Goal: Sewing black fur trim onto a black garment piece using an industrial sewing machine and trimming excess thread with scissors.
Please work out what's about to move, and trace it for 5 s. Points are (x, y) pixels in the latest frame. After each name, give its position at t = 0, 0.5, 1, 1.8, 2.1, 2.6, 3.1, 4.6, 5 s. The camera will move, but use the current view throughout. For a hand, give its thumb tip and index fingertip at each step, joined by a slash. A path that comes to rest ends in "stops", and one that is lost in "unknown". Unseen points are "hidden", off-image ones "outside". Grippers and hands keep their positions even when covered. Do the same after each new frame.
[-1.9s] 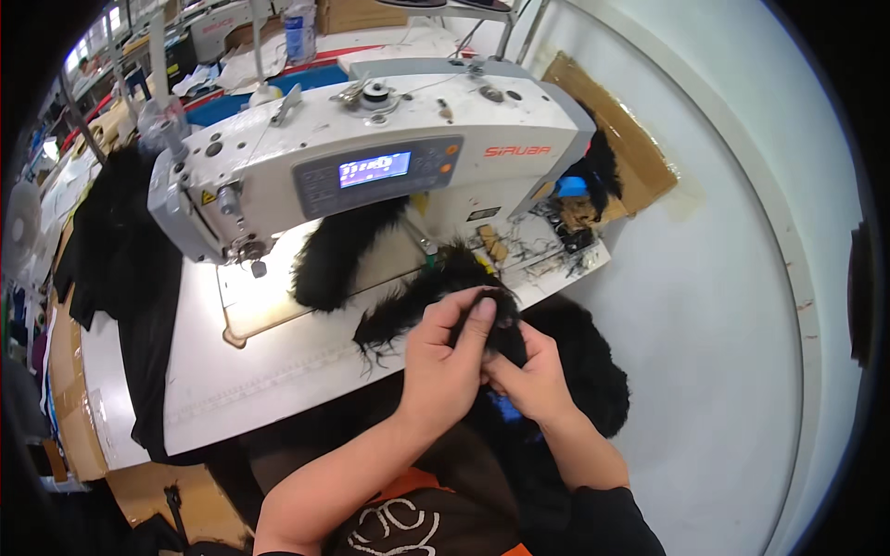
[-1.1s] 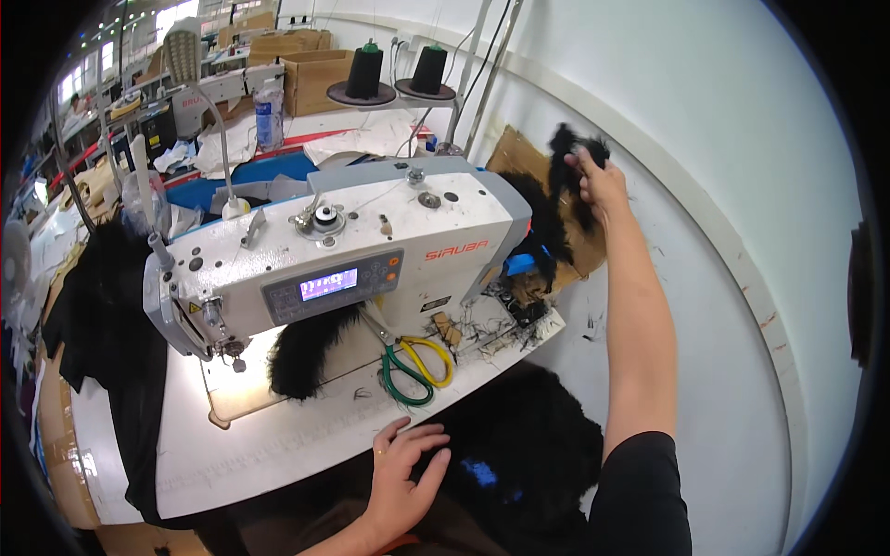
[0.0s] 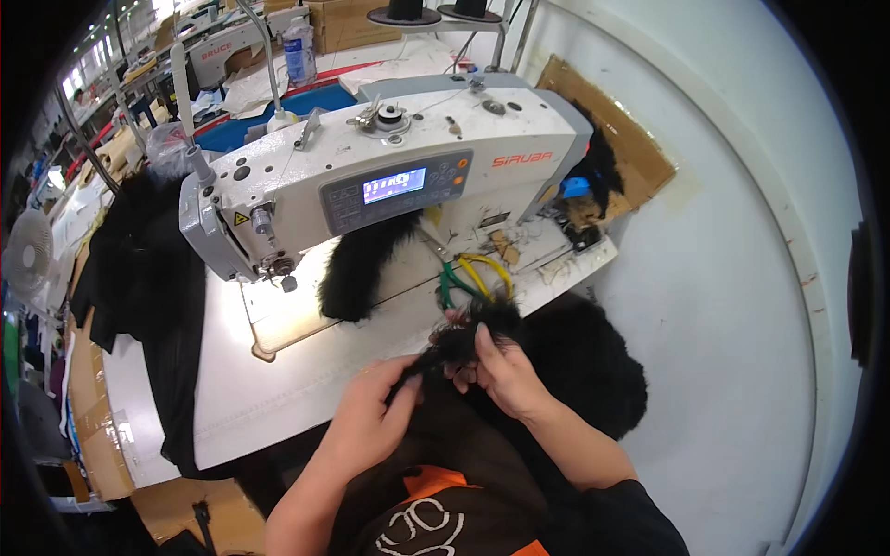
black fur strip: (459, 342) (337, 376) (312, 404) (321, 406) (323, 404) (328, 400) (337, 406) (311, 405) (300, 414)
left hand: (411, 382)/(420, 366) (315, 395)/(312, 353) (323, 413)/(328, 397) (329, 416)/(335, 397) (329, 414)/(334, 394) (333, 412)/(339, 389) (264, 441)/(259, 424) (228, 446)/(223, 440) (221, 451)/(216, 449)
right hand: (475, 334)/(446, 331) (372, 364)/(355, 364) (402, 433)/(394, 410) (377, 429)/(386, 369) (374, 426)/(386, 359) (378, 423)/(391, 359) (399, 414)/(400, 355) (420, 388)/(411, 343) (404, 377)/(402, 373)

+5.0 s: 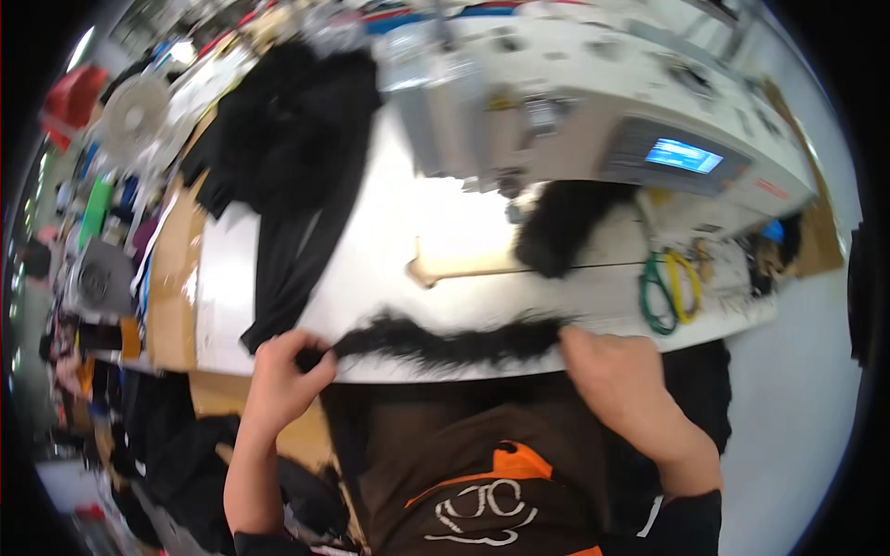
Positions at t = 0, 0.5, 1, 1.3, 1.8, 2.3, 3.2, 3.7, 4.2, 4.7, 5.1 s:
black fur strip: (445, 347) (550, 237) (556, 236) (556, 232) (555, 237) (546, 234) (546, 234) (561, 227) (454, 350) (435, 333) (423, 338)
bunch of black fur trim: (589, 208) (589, 208) (589, 208) (589, 208) (589, 208) (589, 208) (589, 208) (589, 208) (589, 208) (578, 200) (617, 192)
green and yellow scissors: hidden (664, 273) (675, 284) (620, 375) (594, 373) (609, 368) (660, 317) (682, 293) stops
left hand: (329, 356)/(323, 352) (526, 271)/(518, 271) (526, 278)/(526, 277) (527, 282)/(528, 279) (523, 285)/(528, 281) (512, 284)/(512, 276) (464, 355)/(453, 332) (468, 409)/(466, 386) (448, 358)/(470, 375) (435, 341)/(447, 338) (424, 331)/(437, 346)
right hand: (579, 354)/(581, 350) (665, 279)/(679, 249) (680, 320)/(684, 274) (613, 393)/(605, 355) (575, 380)/(568, 345) (589, 381)/(587, 350) (644, 262)/(642, 230) (642, 220)/(622, 190) (490, 425)/(461, 420) (531, 217)/(549, 179) (593, 211)/(585, 179)

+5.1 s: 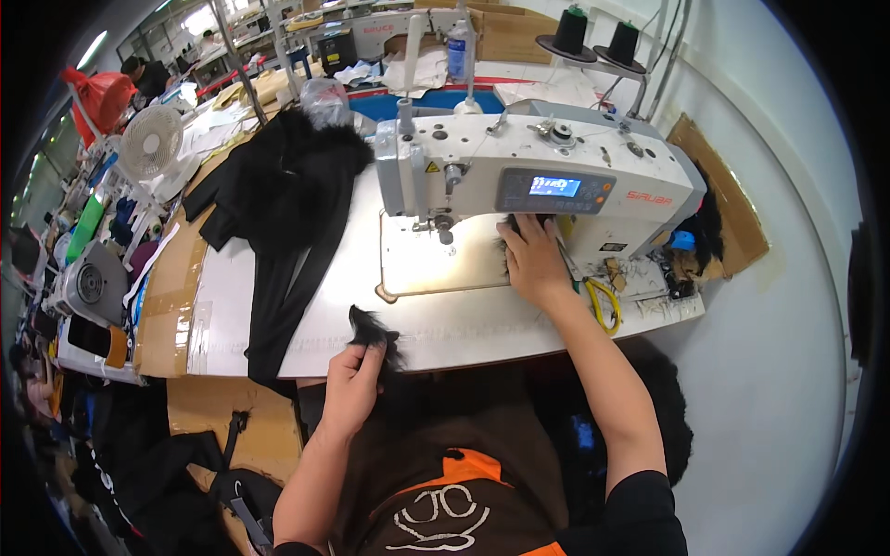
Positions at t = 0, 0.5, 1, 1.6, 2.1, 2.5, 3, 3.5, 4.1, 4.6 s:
black fur strip: (381, 354) (409, 321) (411, 327) (419, 330) (416, 350) (430, 343) (438, 327) (446, 327) (442, 337) (442, 333)
bunch of black fur trim: (526, 231) (519, 253) stops
left hand: (381, 340)/(392, 355) (404, 318)/(414, 314) (363, 291)/(376, 279) (312, 293)/(332, 290) (350, 324)/(362, 320) (397, 296)/(401, 279) (405, 282)/(416, 272) stops
right hand: (511, 249)/(503, 226) (419, 338)/(408, 324) (422, 330)/(414, 331) (491, 316)/(491, 307) (464, 296)/(457, 284) (457, 290)/(447, 270) (465, 291)/(457, 282) (479, 290)/(464, 276) (463, 298)/(460, 286) (465, 298)/(463, 278)

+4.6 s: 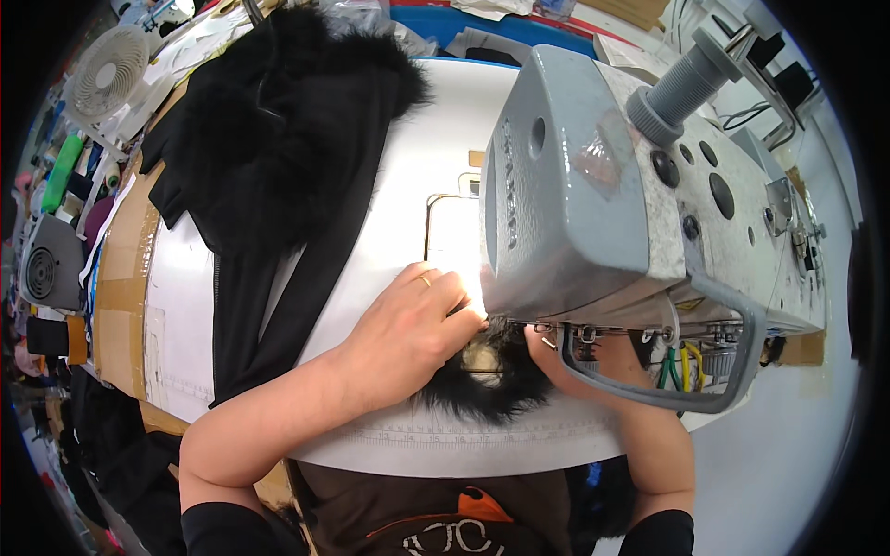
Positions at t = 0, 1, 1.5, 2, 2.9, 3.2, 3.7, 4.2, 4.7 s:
black fur strip: (487, 393) (478, 394) (479, 396) (476, 396) (468, 397) (475, 400) (479, 390) (476, 383) (479, 377)
left hand: (459, 333)/(468, 324) (467, 333)/(453, 330) (473, 323)/(459, 322) (478, 318)/(463, 313) (461, 323)/(459, 306) (467, 325)/(448, 316) (457, 313)/(443, 307) (450, 312)/(441, 300) (452, 307)/(446, 296)
right hand: (525, 345)/(526, 312) (531, 345)/(525, 322) (499, 325)/(499, 295) (513, 332)/(506, 303) (498, 346)/(497, 326) (518, 327)/(513, 301) (524, 326)/(518, 298) (527, 323)/(520, 297) (535, 326)/(528, 302)

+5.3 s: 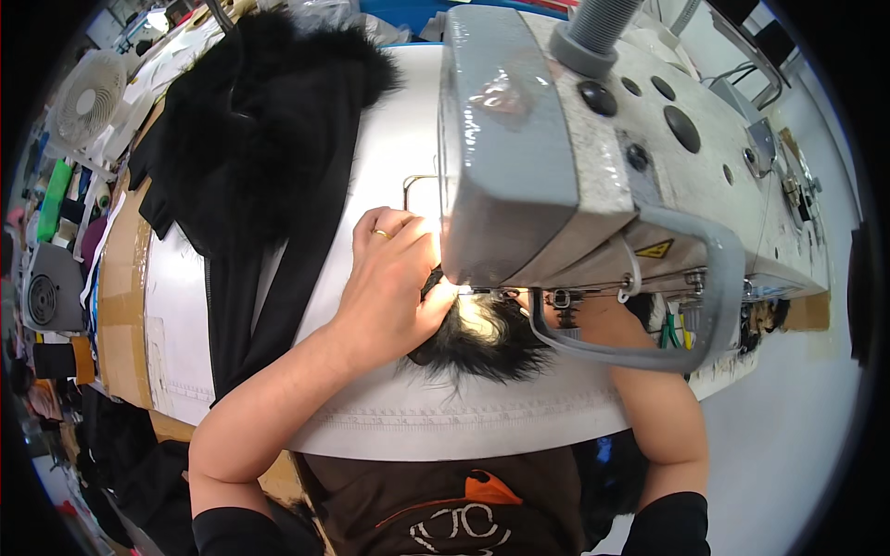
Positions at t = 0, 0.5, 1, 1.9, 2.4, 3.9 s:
black fur strip: (480, 356) (482, 354) (465, 353) (470, 348) (480, 350) (489, 384)
left hand: (444, 299)/(436, 280) (442, 291)/(438, 280) (440, 288)/(440, 275) (447, 281)/(440, 268) (442, 283)/(438, 271) (453, 335)/(443, 326)
right hand: (528, 299)/(519, 279) (491, 283)/(495, 271) (491, 271)/(491, 266) (529, 249)/(524, 231) (569, 297)/(558, 261) (516, 342)/(518, 319)

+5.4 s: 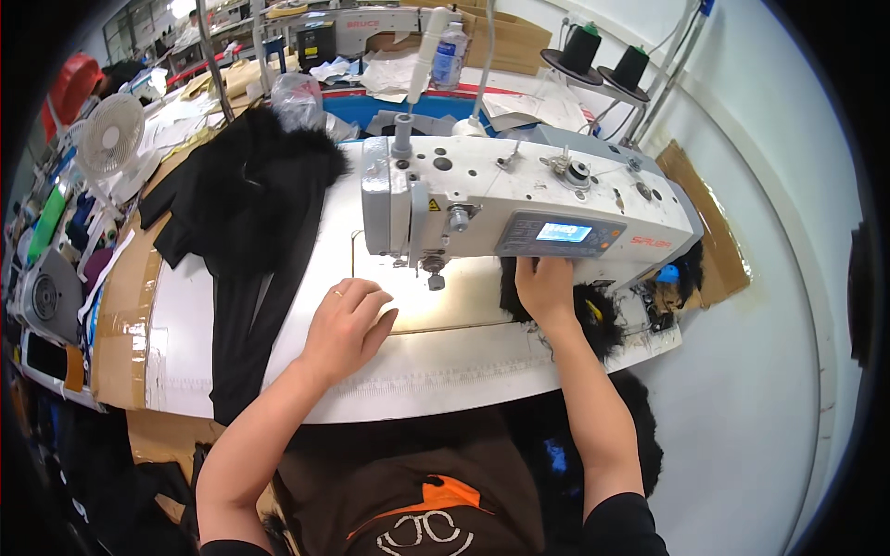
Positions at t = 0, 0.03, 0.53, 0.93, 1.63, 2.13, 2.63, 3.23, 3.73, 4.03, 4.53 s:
black fur strip: hidden hidden (428, 353) (444, 391) (418, 382) (414, 337) (412, 349) (416, 358) (414, 359) (414, 361) (415, 351)
left hand: (391, 315)/(386, 308) (393, 313)/(389, 305) (432, 312)/(433, 299) (390, 332)/(406, 317) (385, 341)/(388, 331) (384, 317)/(394, 306) (390, 316)/(394, 309) (391, 314)/(386, 310) (388, 319)/(387, 311) (388, 317)/(384, 311) (385, 305)/(377, 299)
right hand: (521, 246)/(526, 238) (521, 249)/(526, 241) (448, 432)/(438, 418) (503, 414)/(480, 396) (444, 340)/(442, 328) (446, 312)/(438, 300) (425, 319)/(419, 308) (434, 331)/(420, 319) (440, 332)/(431, 322) (439, 333)/(429, 325) (469, 339)/(470, 331)

